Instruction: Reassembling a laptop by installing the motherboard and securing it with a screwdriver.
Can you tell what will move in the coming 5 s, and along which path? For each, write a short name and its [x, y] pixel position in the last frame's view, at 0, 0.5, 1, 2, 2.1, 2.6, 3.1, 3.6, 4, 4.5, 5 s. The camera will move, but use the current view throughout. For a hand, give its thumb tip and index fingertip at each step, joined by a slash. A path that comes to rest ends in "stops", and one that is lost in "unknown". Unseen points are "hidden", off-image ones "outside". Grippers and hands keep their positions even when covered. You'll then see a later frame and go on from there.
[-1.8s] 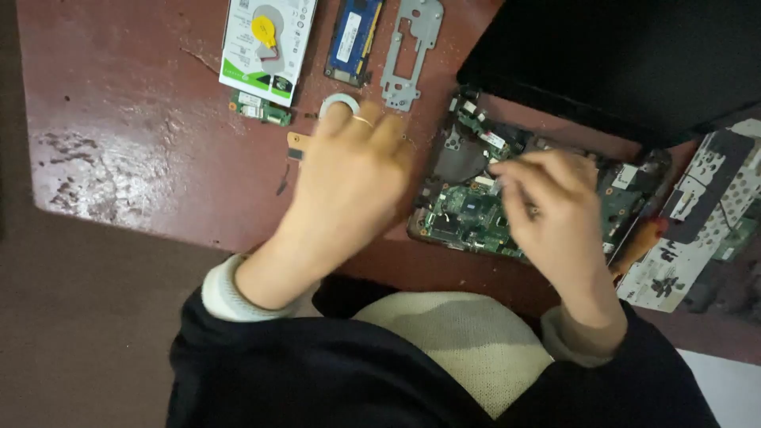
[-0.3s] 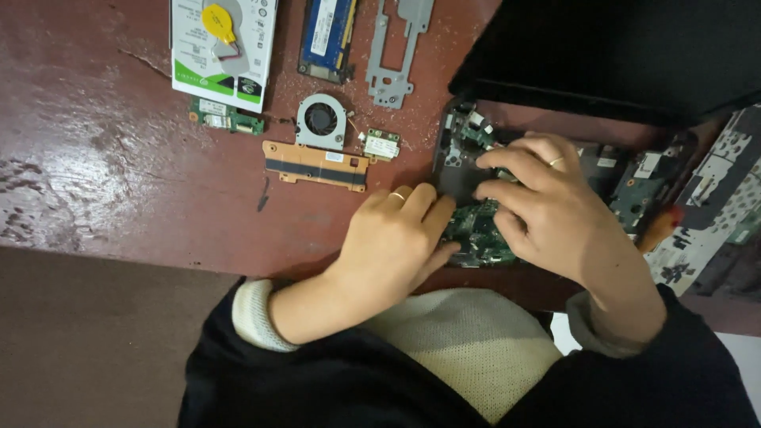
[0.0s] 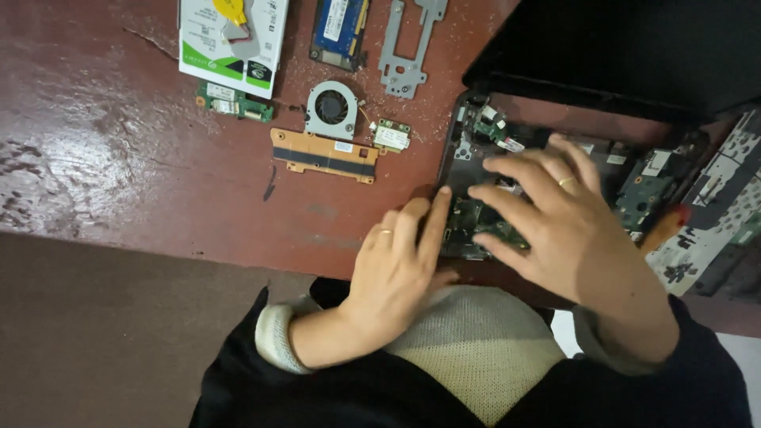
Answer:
green laptop motherboard: [541, 226] [542, 230] [536, 225] [542, 223] [541, 222] [541, 222] [541, 222] [541, 221] [539, 219] [546, 229] [562, 221]
left hand: [455, 275]/[444, 192] [445, 264]/[444, 194] [438, 248]/[436, 212] [443, 249]/[438, 210] [442, 250]/[438, 210] [443, 251]/[437, 210] [444, 252]/[438, 212] [444, 251]/[438, 212] [444, 249]/[438, 210] [448, 257]/[441, 218] [423, 213]/[417, 197]
right hand: [475, 239]/[477, 189] [478, 217]/[472, 200] [483, 209]/[487, 176] [467, 223]/[482, 178] [467, 221]/[481, 175] [466, 222]/[480, 177] [470, 221]/[483, 180] [467, 226]/[485, 175] [466, 227]/[486, 176] [486, 235]/[508, 217] [549, 251]/[558, 249]

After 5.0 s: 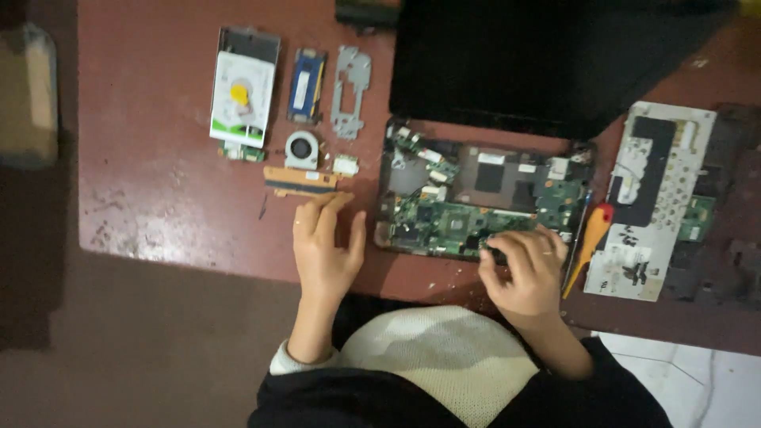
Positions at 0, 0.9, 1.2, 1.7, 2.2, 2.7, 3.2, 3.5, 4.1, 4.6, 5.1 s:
green laptop motherboard: [487, 220] [487, 215] [486, 215] [485, 207] [479, 204] [479, 206] [480, 205] [481, 205] [480, 206] [476, 205] [462, 200]
left hand: [363, 212]/[353, 198] [403, 161]/[410, 160] [392, 210]/[401, 212] [388, 190]/[392, 198] [389, 178]/[388, 183] [391, 160]/[387, 145] [399, 161]/[391, 129] [393, 157]/[394, 140] [392, 156]/[394, 144] [382, 153]/[382, 125] [381, 154]/[373, 144]
right hand: [484, 247]/[489, 243] [458, 185]/[451, 172] [460, 203]/[451, 204] [460, 190]/[456, 201] [456, 188]/[455, 202] [455, 189]/[457, 169] [441, 191]/[443, 165] [444, 190]/[446, 167] [448, 188]/[446, 174] [444, 183]/[447, 174] [405, 157]/[408, 137]

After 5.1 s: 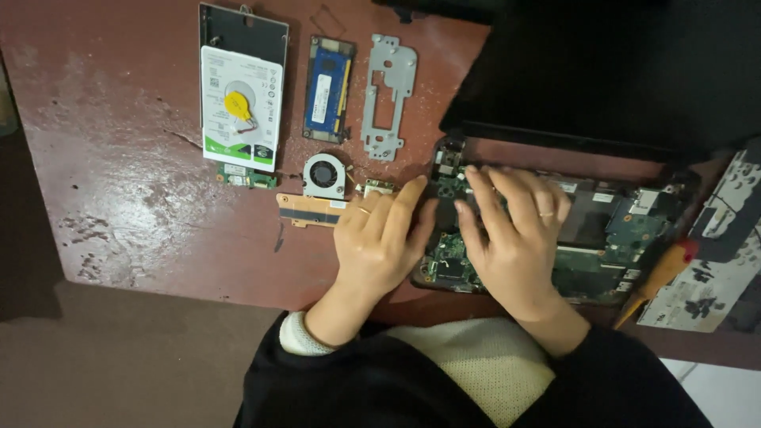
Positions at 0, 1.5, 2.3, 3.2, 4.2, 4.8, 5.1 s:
green laptop motherboard: [529, 252] [546, 259] [548, 258] [546, 259] [546, 260] [549, 263] [550, 266]
left hand: [431, 197]/[422, 185] [427, 203]/[445, 181] [442, 191]/[459, 181] [475, 202]/[483, 189] [467, 243]/[487, 223] [454, 239]/[449, 234] [421, 250]/[424, 251]
right hand: [461, 196]/[467, 173] [509, 210]/[515, 192] [509, 213]/[512, 193] [508, 212]/[509, 190] [467, 259]/[493, 219] [484, 247]/[491, 214] [496, 246]/[491, 213]

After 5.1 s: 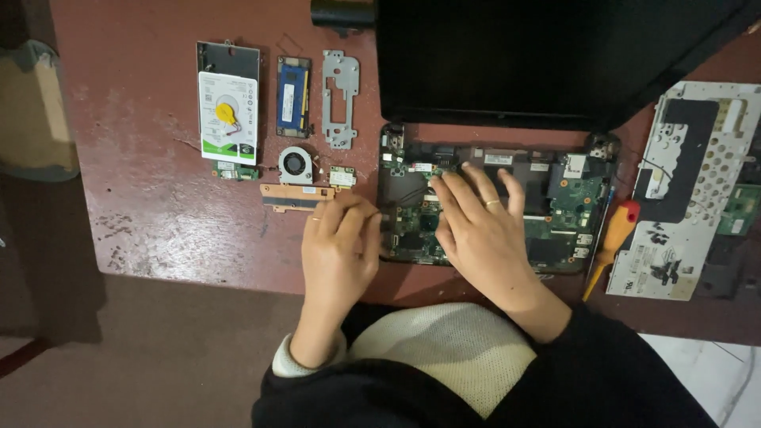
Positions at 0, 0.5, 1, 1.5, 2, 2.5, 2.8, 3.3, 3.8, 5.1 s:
left hand: [373, 215]/[375, 214] [400, 217]/[391, 188] [412, 208]/[399, 171] [404, 206]/[394, 173] [402, 206]/[394, 174] [406, 209]/[398, 172] [416, 211]/[420, 174] [416, 217]/[430, 180] [430, 221]/[442, 182] [436, 263]/[396, 232]
right hand: [442, 211]/[434, 181] [421, 210]/[419, 174] [418, 214]/[423, 175] [395, 165]/[392, 159] [408, 163]/[404, 149] [433, 199]/[434, 165] [422, 217]/[433, 177] [449, 216]/[439, 185] [556, 232]/[555, 201] [510, 272]/[555, 260]

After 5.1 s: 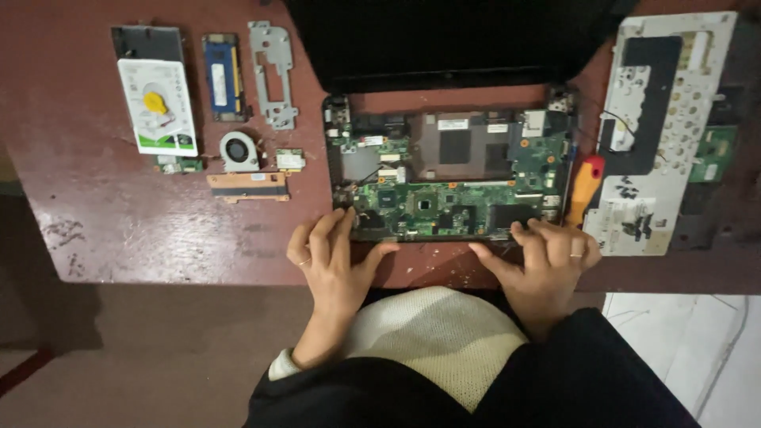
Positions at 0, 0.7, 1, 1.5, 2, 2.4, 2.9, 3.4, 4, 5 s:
thin black wire: [363, 178] [363, 178] [363, 178] [363, 178] [412, 160] [419, 162] [410, 152] [411, 154] [417, 152] [363, 170]
left hand: [398, 244]/[350, 215] [383, 233]/[345, 211] [385, 237]/[344, 211] [380, 250]/[338, 219] [406, 250]/[359, 201] [413, 245]/[366, 200] [400, 196]/[395, 170] [383, 197]/[396, 167] [388, 191]/[404, 165] [335, 212]/[333, 190]
right hand: [472, 246]/[517, 230] [372, 218]/[380, 179] [376, 218]/[383, 174] [378, 190]/[363, 163] [438, 154]/[429, 152] [441, 167]/[438, 169] [433, 154]/[425, 150] [430, 153]/[422, 151] [445, 147]/[436, 147] [504, 197]/[495, 191]

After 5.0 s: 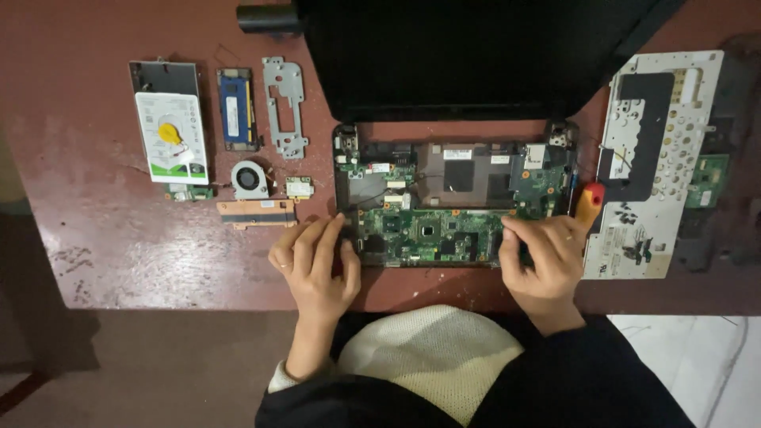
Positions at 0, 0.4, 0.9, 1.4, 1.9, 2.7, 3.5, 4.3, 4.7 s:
left hand: [345, 240]/[343, 219] [356, 228]/[353, 215] [352, 227]/[352, 216] [353, 244]/[364, 233] [388, 220]/[357, 203] [369, 203]/[372, 204] [385, 197]/[379, 194] [365, 216]/[360, 214] [358, 207]/[358, 205]
right hand: [510, 225]/[502, 219] [460, 202]/[468, 184] [444, 235]/[443, 231] [448, 190]/[463, 163] [438, 208]/[440, 188] [448, 196]/[444, 187] stops

